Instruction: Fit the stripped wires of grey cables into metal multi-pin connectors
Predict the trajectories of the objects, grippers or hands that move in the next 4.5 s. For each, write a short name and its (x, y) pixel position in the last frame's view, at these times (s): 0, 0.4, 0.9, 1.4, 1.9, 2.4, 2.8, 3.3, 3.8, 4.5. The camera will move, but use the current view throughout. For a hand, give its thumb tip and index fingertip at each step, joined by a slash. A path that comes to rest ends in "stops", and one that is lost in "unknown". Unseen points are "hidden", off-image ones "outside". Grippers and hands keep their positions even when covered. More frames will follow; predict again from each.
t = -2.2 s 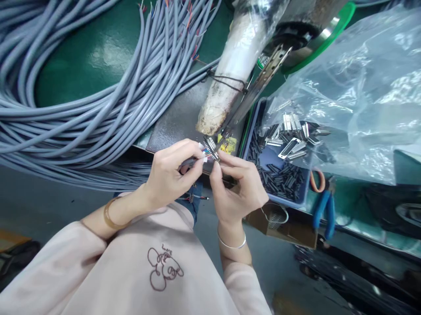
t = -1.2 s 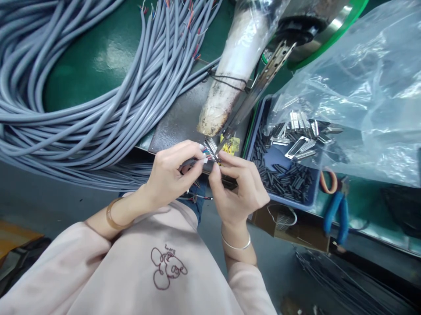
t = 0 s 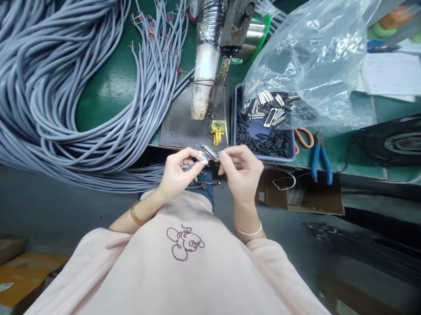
grey cable with stripped wires: (195, 162) (192, 155) (193, 148) (195, 139) (195, 140) (193, 142) (193, 139) (193, 145) (190, 154) (214, 176)
metal multi-pin connector: (210, 153) (204, 147) (204, 139) (206, 130) (208, 131) (207, 131) (207, 128) (210, 137) (202, 144) (236, 168)
thin silver solder wire: (226, 127) (237, 134) hidden hidden hidden hidden hidden hidden (220, 129) hidden
left hand: (209, 162)/(203, 164) (207, 157)/(197, 158) (207, 147)/(197, 149) (206, 138)/(198, 139) (207, 138)/(198, 140) (204, 140)/(202, 144) (203, 137)/(202, 142) (200, 148)/(205, 148) (198, 153)/(198, 152) (219, 176)/(230, 181)
right hand: (218, 152)/(219, 158) (234, 150)/(233, 153) (211, 148)/(210, 153) (212, 141)/(212, 146) (213, 141)/(212, 145) (213, 139)/(211, 143) (212, 137)/(211, 139) (222, 140)/(220, 142) (200, 158)/(198, 164) unknown

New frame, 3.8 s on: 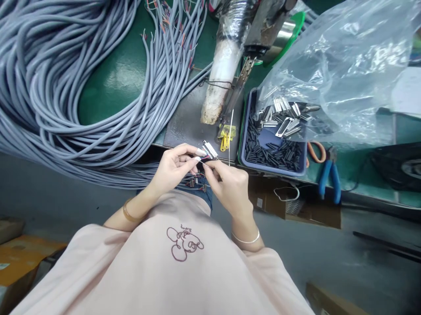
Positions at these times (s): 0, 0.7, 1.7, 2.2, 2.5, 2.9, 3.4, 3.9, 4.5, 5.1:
grey cable with stripped wires: (196, 159) (220, 186) (211, 158) (209, 160) (209, 161) (205, 166) (197, 166) (200, 153) (204, 144) (205, 137)
metal multi-pin connector: (210, 150) (245, 181) (226, 148) (224, 149) (224, 150) (221, 154) (213, 153) (211, 145) (215, 138) (219, 132)
thin silver solder wire: (230, 136) hidden (242, 124) (236, 126) (237, 128) (237, 133) (237, 139) (237, 146) (230, 127) hidden
left hand: (205, 160)/(204, 157) (225, 187)/(237, 193) (223, 163)/(212, 158) (221, 167)/(213, 159) (220, 166)/(214, 157) (214, 170)/(217, 171) (211, 166)/(205, 168) (214, 156)/(199, 156) (218, 147)/(203, 147) (220, 139)/(205, 140)

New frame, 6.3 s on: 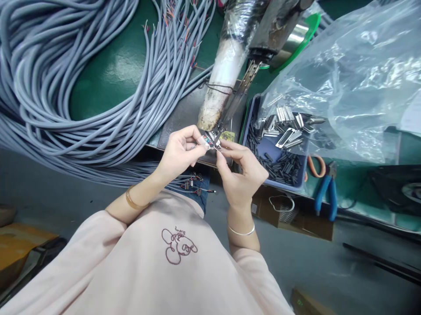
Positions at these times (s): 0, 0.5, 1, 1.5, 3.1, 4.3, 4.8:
grey cable with stripped wires: (200, 144) (199, 144) (201, 161) (192, 193) hidden hidden hidden
metal multi-pin connector: (213, 140) (213, 141) (214, 157) hidden hidden hidden hidden
grey cable with stripped wires: hidden hidden hidden hidden (125, 132) (199, 171) (193, 169)
metal multi-pin connector: hidden hidden hidden hidden (284, 148) (229, 168) (230, 159)
left hand: (210, 149)/(198, 148) (209, 150)/(199, 149) (206, 168)/(202, 167) (192, 194)/(193, 202) (133, 140)/(128, 122) (209, 173)/(216, 171) (202, 175)/(201, 171)
right hand: (218, 153)/(217, 155) (216, 152)/(215, 158) (248, 164)/(246, 165) (237, 176)/(239, 168) (276, 151)/(286, 158) (232, 174)/(237, 179) (227, 168)/(227, 168)

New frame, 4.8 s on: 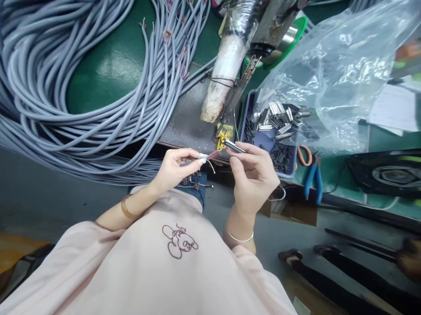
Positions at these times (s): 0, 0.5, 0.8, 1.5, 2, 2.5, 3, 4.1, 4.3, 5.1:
grey cable with stripped wires: (197, 159) (196, 161) (198, 161) (200, 155) (200, 148) (202, 141) (203, 139) (201, 145) (201, 148) (202, 151)
metal multi-pin connector: (234, 147) (223, 149) (221, 150) (228, 151) (221, 145) (221, 141) (222, 138) (220, 143) (220, 147) (217, 149)
thin silver solder wire: (236, 125) (238, 127) (239, 128) (242, 131) hidden hidden hidden hidden (249, 134) hidden
left hand: (207, 164)/(206, 161) (205, 164)/(207, 161) (211, 166)/(205, 161) (212, 160)/(201, 158) (215, 151)/(202, 152) (218, 142)/(205, 145) (217, 141)/(206, 143) (213, 147)/(204, 148) (211, 151)/(202, 152) (211, 155)/(204, 151)
right hand: (231, 156)/(231, 156) (219, 159)/(218, 161) (218, 160)/(217, 162) (227, 159)/(228, 161) (222, 155)/(223, 161) (222, 149)/(221, 156) (222, 146)/(221, 153) (224, 151)/(223, 154) (266, 163)/(275, 154) (223, 155)/(226, 161)

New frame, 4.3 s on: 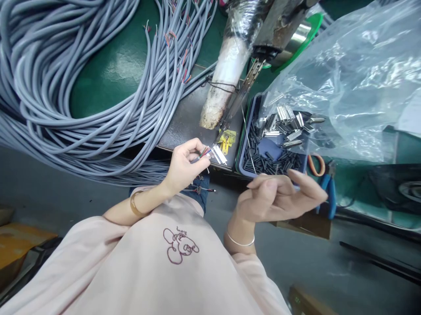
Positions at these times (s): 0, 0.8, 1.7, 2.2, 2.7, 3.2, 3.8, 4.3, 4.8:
grey cable with stripped wires: (199, 155) (199, 159) (200, 148) (200, 151) (200, 152) (201, 154) (192, 162) (200, 166) (207, 175)
metal multi-pin connector: (219, 155) (216, 157) (216, 145) (217, 147) (215, 145) (216, 147) (214, 157) (223, 160) (225, 164)
thin silver solder wire: (249, 144) hidden hidden hidden hidden hidden hidden (237, 135) (239, 137)
left hand: (210, 159)/(200, 159) (209, 164)/(201, 159) (213, 149)/(202, 150) (211, 152)/(203, 153) (204, 150)/(207, 157) (206, 153)/(207, 160) (204, 152)/(197, 156) (209, 170)/(204, 167) (207, 179)/(213, 183)
right hand: (266, 177)/(276, 168) (222, 164)/(224, 170) (220, 156)/(219, 161) (219, 158)/(219, 164) (218, 154)/(218, 158) (217, 156)/(217, 162) (220, 164)/(222, 170) (222, 168)/(223, 176) (226, 171)/(227, 179)

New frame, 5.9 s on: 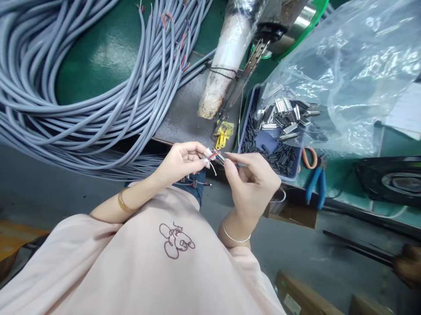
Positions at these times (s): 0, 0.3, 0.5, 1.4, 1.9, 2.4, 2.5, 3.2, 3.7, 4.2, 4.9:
grey cable with stripped wires: (201, 157) (200, 160) (199, 160) (199, 161) (198, 160) (197, 162) (197, 162) (198, 163) (172, 163) (197, 154) (199, 137)
metal multi-pin connector: (218, 157) (219, 158) (219, 158) (217, 152) (221, 158) (215, 156) (214, 156) (209, 164) (191, 169) (211, 148) (213, 134)
thin silver solder wire: (238, 127) (238, 127) (236, 126) (237, 129) (238, 130) (229, 132) (229, 132) (233, 143) (238, 139) hidden hidden
left hand: (211, 167)/(209, 160) (211, 169)/(212, 163) (210, 168)/(212, 163) (206, 163)/(216, 157) (206, 164)/(212, 160) (205, 168)/(208, 165) (207, 168)/(207, 166) (215, 169)/(201, 164) (177, 169)/(169, 164) (212, 157)/(198, 155) (208, 141)/(199, 143)
right hand: (227, 158)/(223, 158) (225, 157)/(221, 153) (228, 159)/(222, 156) (215, 159)/(214, 166) (237, 158)/(230, 160) (218, 157)/(214, 161) (218, 157)/(214, 163) (212, 164)/(208, 165) (220, 184)/(225, 184) (217, 155)/(217, 157) (219, 148)/(218, 154)

